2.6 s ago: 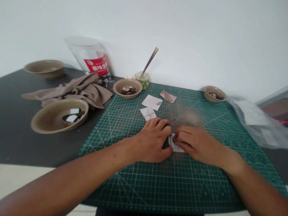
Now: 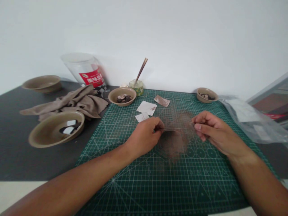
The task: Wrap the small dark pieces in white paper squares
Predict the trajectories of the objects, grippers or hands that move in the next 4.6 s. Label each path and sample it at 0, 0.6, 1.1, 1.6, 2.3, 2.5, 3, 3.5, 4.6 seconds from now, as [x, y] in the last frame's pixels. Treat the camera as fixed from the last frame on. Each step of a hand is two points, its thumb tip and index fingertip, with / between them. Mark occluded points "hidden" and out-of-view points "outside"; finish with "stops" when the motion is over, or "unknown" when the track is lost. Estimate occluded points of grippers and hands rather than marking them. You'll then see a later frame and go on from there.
creased white paper square: [171, 130] [168, 116] [129, 125] [127, 125] [123, 126] stops
narrow creased white paper: [143, 118] [143, 118] [143, 118] [149, 117] [163, 117] [172, 130] [175, 145] stops
small dark brown piece: hidden hidden hidden hidden hidden hidden hidden [189, 121] [182, 121]
left hand: [161, 129]/[163, 130] [160, 119]/[158, 116] [127, 124]/[127, 121] unknown
right hand: [194, 126]/[196, 124] [189, 132]/[185, 117] [187, 131]/[183, 120] [185, 131]/[181, 122] [187, 127]/[185, 119] [192, 120]/[191, 114] [199, 118]/[195, 113] [196, 120]/[191, 119] [186, 128]/[179, 118]

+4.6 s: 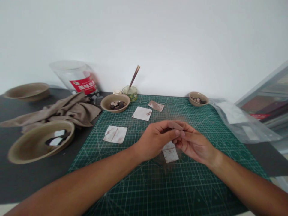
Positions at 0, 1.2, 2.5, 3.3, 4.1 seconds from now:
small dark brown piece: [176, 127] [175, 129] [168, 118] [170, 126] [172, 126]
left hand: [182, 132]/[183, 135] [176, 126]/[178, 128] [171, 126]/[169, 114] [173, 131]/[173, 124] [172, 131]/[175, 123]
right hand: [179, 134]/[173, 124] [178, 132]/[180, 135] [172, 119]/[175, 121] [174, 124]/[173, 129] [174, 123]/[174, 132]

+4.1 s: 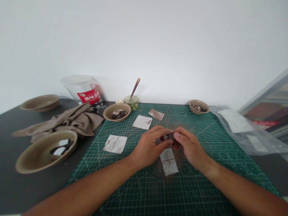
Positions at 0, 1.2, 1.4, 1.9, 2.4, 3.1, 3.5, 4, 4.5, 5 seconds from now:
left hand: [171, 141]/[174, 133] [170, 140]/[174, 131] [168, 138]/[172, 128] [171, 141]/[173, 131] [173, 142]/[174, 133] [167, 134]/[172, 134] [170, 140]/[173, 134] [172, 142]/[174, 137] [169, 136]/[173, 138] [167, 136]/[168, 130]
right hand: [173, 134]/[174, 143] [171, 136]/[169, 141] [176, 130]/[167, 137] [175, 131]/[169, 136] [174, 132]/[168, 138] [173, 133]/[169, 141] [173, 133]/[169, 139] [173, 135]/[166, 137] [173, 137]/[167, 139] [170, 140]/[166, 133]

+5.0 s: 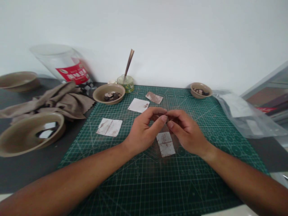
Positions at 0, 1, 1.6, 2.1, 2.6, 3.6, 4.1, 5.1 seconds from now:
small dark brown piece: [166, 119] [163, 123] [172, 117] [171, 120] stops
left hand: [165, 119]/[166, 113] [163, 112]/[159, 121] [168, 123]/[168, 113] [170, 125]/[172, 116] [172, 126]/[173, 119] [171, 125]/[172, 117] stops
right hand: [167, 123]/[164, 116] [165, 128]/[161, 123] [176, 115]/[167, 116] [175, 118]/[169, 125] [173, 118]/[173, 131] [171, 116]/[173, 130] [166, 124]/[168, 128] [173, 115]/[170, 126]

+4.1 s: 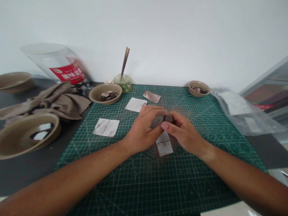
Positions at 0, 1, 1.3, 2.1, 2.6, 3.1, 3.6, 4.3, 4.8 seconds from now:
narrow creased white paper: [164, 144] [164, 144] [164, 144] [164, 144] [164, 144] [164, 144] [164, 144] [164, 136] [164, 136]
small dark brown piece: [169, 119] [166, 120] [166, 121] [166, 118] [165, 119] [165, 119] [165, 124] [165, 129] [164, 130]
left hand: [166, 123]/[168, 116] [167, 123]/[166, 117] [166, 119]/[167, 119] [163, 115]/[165, 116] [162, 113]/[165, 115] [161, 115]/[165, 112] [159, 133]/[158, 130] [161, 140]/[160, 131] [160, 141]/[158, 129]
right hand: [163, 123]/[166, 127] [170, 114]/[167, 125] [168, 115]/[164, 123] [169, 115]/[163, 120] [169, 119]/[160, 118] [169, 119]/[159, 116] [166, 128]/[163, 125] [163, 132]/[165, 130] [165, 133]/[164, 134]

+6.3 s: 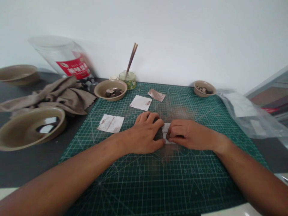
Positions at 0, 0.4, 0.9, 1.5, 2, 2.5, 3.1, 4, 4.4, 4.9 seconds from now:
small dark brown piece: [168, 137] [166, 131] [170, 134] [171, 130] [166, 134] [170, 134] [170, 134] [169, 129] [169, 139] [168, 129]

